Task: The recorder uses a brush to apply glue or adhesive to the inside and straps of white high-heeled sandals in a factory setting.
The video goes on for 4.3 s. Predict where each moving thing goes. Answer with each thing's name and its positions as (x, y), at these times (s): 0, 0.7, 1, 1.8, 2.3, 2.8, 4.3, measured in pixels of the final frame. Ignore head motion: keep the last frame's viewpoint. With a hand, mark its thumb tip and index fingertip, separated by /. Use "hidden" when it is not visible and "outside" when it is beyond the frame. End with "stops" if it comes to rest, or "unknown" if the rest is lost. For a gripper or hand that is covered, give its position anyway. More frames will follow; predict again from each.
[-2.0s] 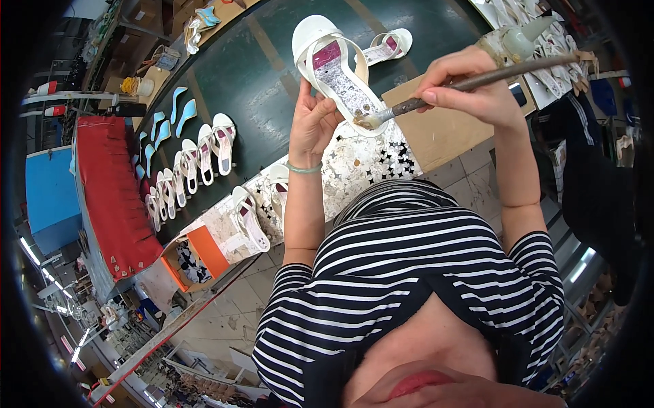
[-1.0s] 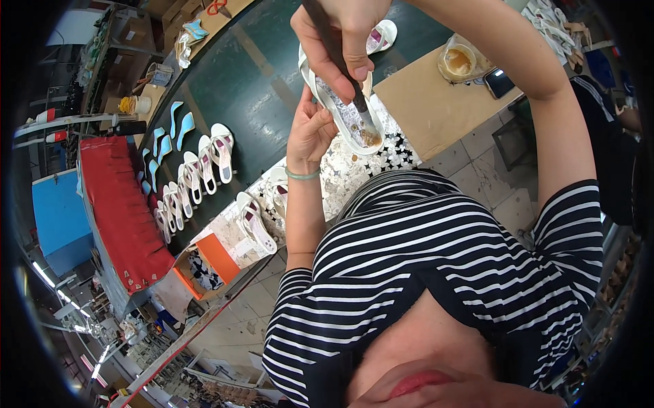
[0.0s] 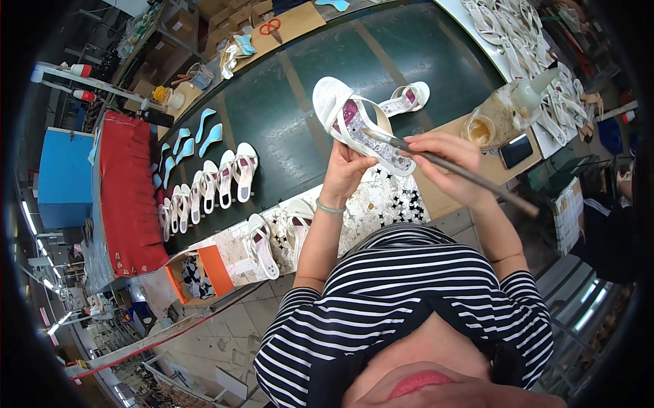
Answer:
long-handled glue brush: (446, 165) (392, 179) (394, 184) (427, 188) (448, 189) (469, 184) (535, 129)
white strappy heeled sandal: (362, 126) (352, 121) (352, 122) (352, 126) (353, 128) (353, 128) (390, 76)
left hand: (375, 160)/(356, 121) (370, 147)/(350, 122) (372, 151)/(349, 123) (378, 158)/(353, 125) (378, 162)/(357, 129) (377, 160)/(353, 128) (357, 63)/(369, 79)
right hand: (418, 158)/(415, 146) (372, 154)/(377, 144) (368, 153)/(375, 147) (399, 157)/(403, 156) (422, 159)/(425, 160) (445, 159)/(449, 162) (518, 114)/(515, 117)

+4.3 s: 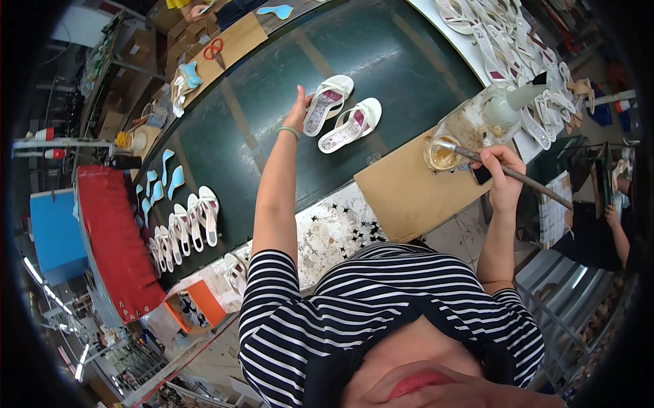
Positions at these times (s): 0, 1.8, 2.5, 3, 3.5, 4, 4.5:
long-handled glue brush: (505, 170) (473, 174) (361, 227) (339, 240) (338, 245) (347, 238) (344, 239)
white strappy heeled sandal: hidden (275, 211) (280, 218) (273, 225) (274, 227) (276, 221) (277, 218)
left hand: (299, 85)/(318, 97) (286, 214)/(291, 202) (299, 216)/(290, 171) (305, 222)/(281, 173) (308, 225)/(282, 176) (307, 223)/(278, 176) (307, 223)/(277, 177)
right hand: (484, 152)/(481, 153) (490, 168)/(477, 166) (322, 216)/(314, 209) (307, 218)/(295, 214) (303, 221)/(291, 217) (311, 212)/(304, 207) (314, 211)/(308, 206)

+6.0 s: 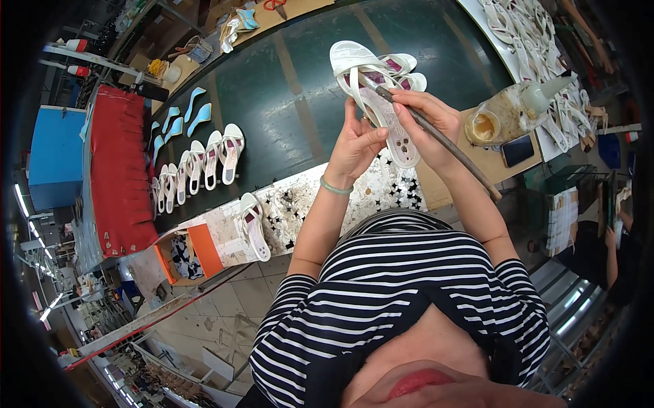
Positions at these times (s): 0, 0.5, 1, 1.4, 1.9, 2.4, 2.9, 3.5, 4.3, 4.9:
long-handled glue brush: (431, 131) (446, 114) (465, 86) (466, 91) (469, 142) (474, 135) (416, 83) (391, 79) (514, 129) (525, 145)
white strappy heeled sandal: (375, 102) (383, 107) (384, 113) (381, 114) (363, 99) (350, 96) (364, 107) (390, 143) (359, 126) (361, 121)
left hand: (387, 131)/(360, 85) (389, 134)/(370, 88) (388, 146)/(376, 93) (386, 151)/(375, 94) (375, 130)/(355, 83) (355, 114)/(335, 81) (362, 126)/(352, 90) (376, 133)/(380, 102) (352, 134)/(358, 118) (358, 138)/(351, 113)
right hand: (399, 108)/(398, 98) (404, 98)/(400, 90) (417, 90)/(411, 88) (422, 100)/(416, 97) (429, 128)/(424, 125) (431, 138)/(428, 134) (416, 118)/(399, 118) (418, 119)/(398, 132) (496, 126)/(494, 126) (512, 133)/(507, 132)

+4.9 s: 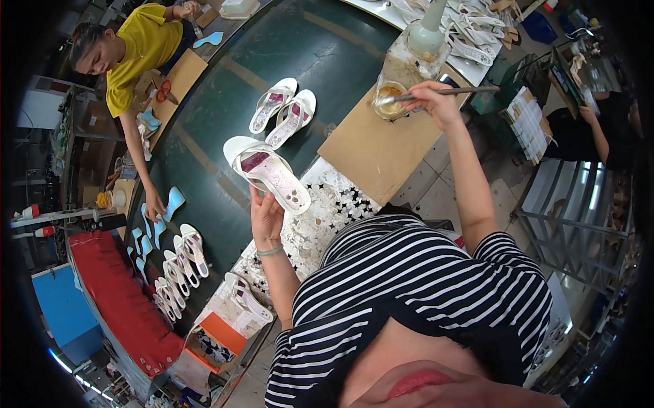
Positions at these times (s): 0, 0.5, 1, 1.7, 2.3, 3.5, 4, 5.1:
long-handled glue brush: (437, 93) (393, 146) (324, 194) (318, 203) (340, 205) (371, 205) (372, 203) (333, 169)
white strappy heeled sandal: (268, 173) (275, 156) (250, 161) (250, 166) (248, 170) (229, 184) (224, 190) (255, 143)
left hand: (270, 192)/(258, 169) (295, 184)/(267, 151) (302, 186)/(261, 154) (292, 181)/(251, 165) (292, 184)/(254, 167) (268, 194)/(228, 179) (264, 198)/(221, 186) (233, 163)/(251, 142)
right hand: (417, 90)/(412, 92) (387, 148)/(377, 142) (292, 184)/(286, 176) (280, 187)/(279, 180) (299, 190)/(300, 182) (328, 188)/(330, 185) (323, 187)/(331, 186) (316, 180)/(307, 172)

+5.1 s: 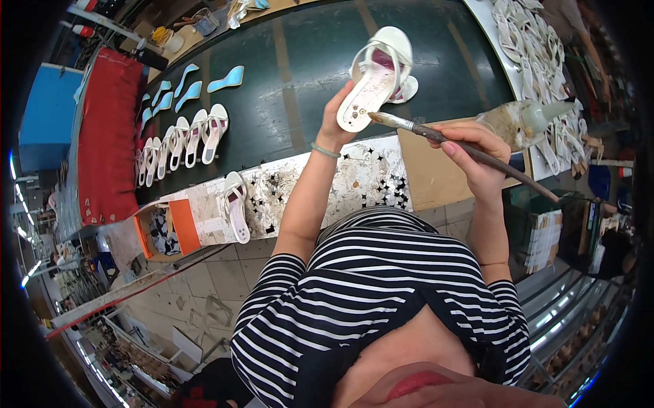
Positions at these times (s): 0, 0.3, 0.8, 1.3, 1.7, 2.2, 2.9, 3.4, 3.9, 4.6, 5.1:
long-handled glue brush: (465, 149) (465, 152) (466, 156) (479, 115) (520, 82) (558, 150) (538, 150) (513, 158) (524, 167) (506, 159) (473, 146)
white strappy heeled sandal: (376, 81) (398, 80) (412, 84) (422, 93) (430, 116) (441, 70) (470, 85) stops
white strappy heeled sandal: (236, 206) (236, 206) (236, 206) (236, 206) (236, 206) (236, 206) (236, 206) (233, 211) (232, 143) (397, 110) (402, 110)
left hand: (345, 81)/(372, 77) (357, 72)/(397, 82) (370, 71)/(409, 81) (384, 71)/(423, 89) (403, 91)/(432, 116) (437, 70)/(443, 70) (399, 94)/(387, 76) (231, 218)/(234, 216) (216, 163)/(225, 140) (381, 129)/(378, 95) (389, 130)/(383, 85)
right hand: (443, 147)/(444, 135) (433, 137)/(435, 126) (433, 142)/(433, 133) (444, 123)/(442, 116) (511, 90)/(505, 86) (562, 148)/(557, 139) (547, 149)/(539, 136) (496, 144)/(494, 142) (505, 146)/(504, 144) (507, 155)/(502, 150) (440, 127)/(440, 118)

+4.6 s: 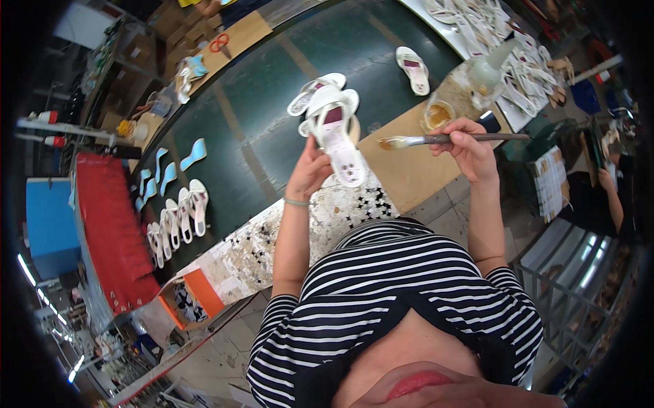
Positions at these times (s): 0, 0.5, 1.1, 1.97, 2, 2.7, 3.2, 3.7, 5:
long-handled glue brush: (455, 138) (408, 144) (384, 159) (393, 163) (394, 163) (380, 161) (380, 157) (378, 153) (373, 149)
white strappy heeled sandal: (336, 135) (331, 138) (327, 137) (326, 136) (326, 137) (322, 135) (320, 130) stops
left hand: (330, 157)/(320, 124) (327, 161)/(314, 118) (328, 164)/(311, 115) (329, 162)/(308, 116) (328, 162)/(308, 116) (333, 161)/(305, 116) (337, 162)/(305, 115) (330, 157)/(299, 113) (327, 157)/(300, 112)
right hand: (454, 133)/(446, 131) (370, 140)/(364, 132) (355, 147)/(348, 139) (357, 134)/(352, 126) (357, 134)/(352, 126) (344, 129)/(341, 120) (344, 128)/(341, 119) (341, 132)/(341, 121) (333, 128)/(332, 121)

